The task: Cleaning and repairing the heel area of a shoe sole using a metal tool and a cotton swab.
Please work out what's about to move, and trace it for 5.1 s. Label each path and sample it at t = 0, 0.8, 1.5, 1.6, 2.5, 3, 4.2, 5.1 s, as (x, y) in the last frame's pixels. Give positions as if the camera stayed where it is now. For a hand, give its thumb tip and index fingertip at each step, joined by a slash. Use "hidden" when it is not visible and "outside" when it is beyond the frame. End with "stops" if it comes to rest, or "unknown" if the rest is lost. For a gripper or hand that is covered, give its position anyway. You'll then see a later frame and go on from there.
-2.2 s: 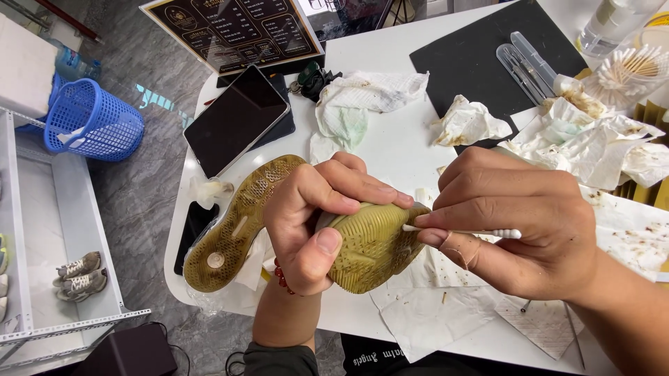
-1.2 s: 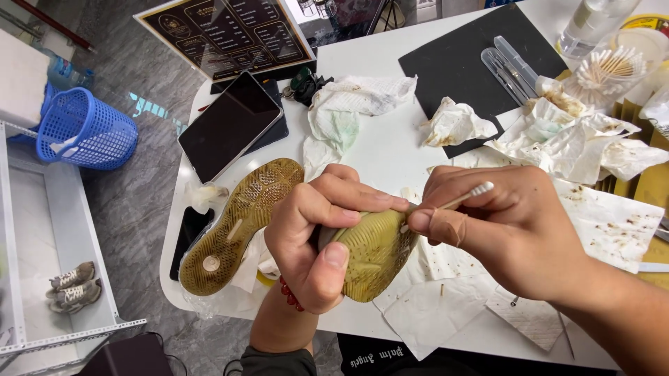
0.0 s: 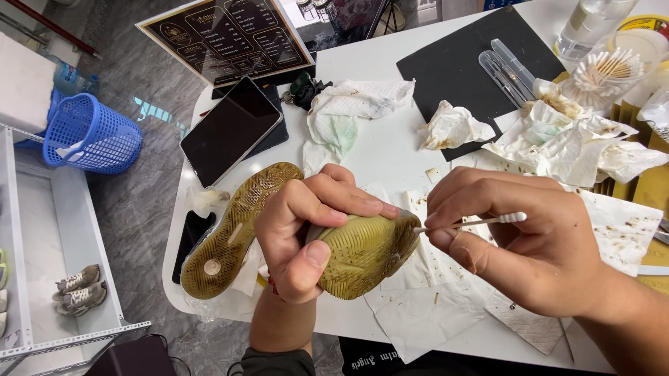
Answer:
shoe with olive-yellow rubber sole: (366, 251) (363, 250) (362, 253) (363, 254) (373, 238) (381, 240) (378, 261) (376, 266)
wooden cotton swab: (470, 222) (407, 248) (401, 247) (401, 247) (403, 241) (408, 240) (399, 262) (399, 262)
left hand: (325, 241)/(333, 226) (327, 242)/(336, 226) (333, 247)/(337, 231) (332, 247)/(337, 225) (336, 228)/(339, 212) (352, 240)/(352, 222) (346, 254)/(351, 233) (353, 257)/(356, 242)
right hand: (448, 240)/(443, 231) (412, 251)/(419, 234) (416, 253)/(416, 254) (416, 250)/(413, 256) (414, 249)/(421, 236) (416, 242)/(425, 246) (416, 258)/(413, 248) (418, 266)/(412, 254)

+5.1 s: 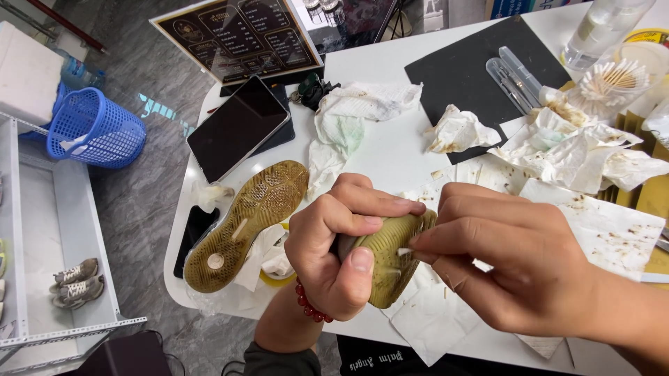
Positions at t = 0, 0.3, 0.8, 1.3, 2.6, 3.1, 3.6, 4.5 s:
shoe with olive-yellow rubber sole: (389, 254) (390, 249) (395, 247) (384, 254) (387, 259) (388, 260) (379, 261) (422, 259)
wooden cotton swab: (410, 252) (412, 245) (415, 253) (407, 254) hidden hidden (447, 256) (449, 263)
left hand: (365, 245)/(369, 230) (363, 237)/(368, 221) (364, 234)/(366, 218) (361, 239)/(362, 223) (367, 245)/(370, 232) (374, 251)/(370, 234) (368, 258)/(364, 240) (397, 252)/(399, 232)
right hand: (429, 256)/(424, 243) (431, 253)/(427, 248) (429, 254)/(427, 244) (426, 251)/(422, 240) (432, 259)/(421, 258) (446, 276)/(427, 252) (434, 268)/(426, 267) (451, 267)/(456, 255)

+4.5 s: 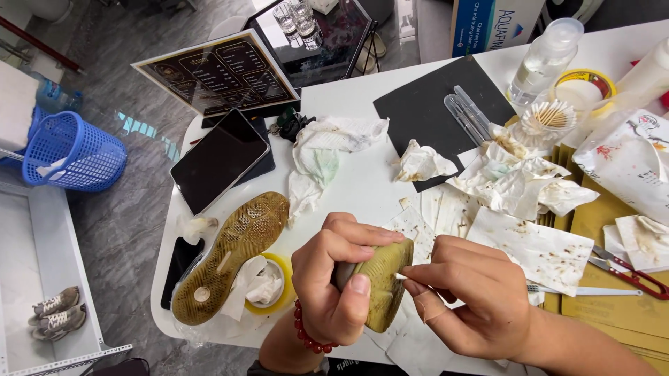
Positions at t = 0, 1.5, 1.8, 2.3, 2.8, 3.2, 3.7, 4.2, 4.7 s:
shoe with olive-yellow rubber sole: (382, 279) (368, 280) (376, 284) (385, 274) (398, 261) (402, 263) (406, 263) (414, 261) (410, 266)
wooden cotton swab: (408, 279) (382, 280) (388, 287) (403, 282) (418, 277) (410, 283) (406, 282) (411, 288) (406, 286)
left hand: (361, 274)/(363, 256) (349, 274)/(353, 263) (357, 281)/(359, 271) (367, 276)/(367, 263) (371, 270)/(372, 251) (377, 274)/(377, 255) (383, 272)/(384, 257) (391, 271)/(393, 253) (381, 273)/(384, 257)
right hand: (410, 283)/(412, 272) (414, 306)/(391, 277) (424, 322)/(400, 297) (416, 285)/(423, 297) (427, 283)/(427, 268) (425, 292)/(420, 269) (431, 303)/(421, 280) (429, 302)/(430, 299) (451, 342)/(424, 292)

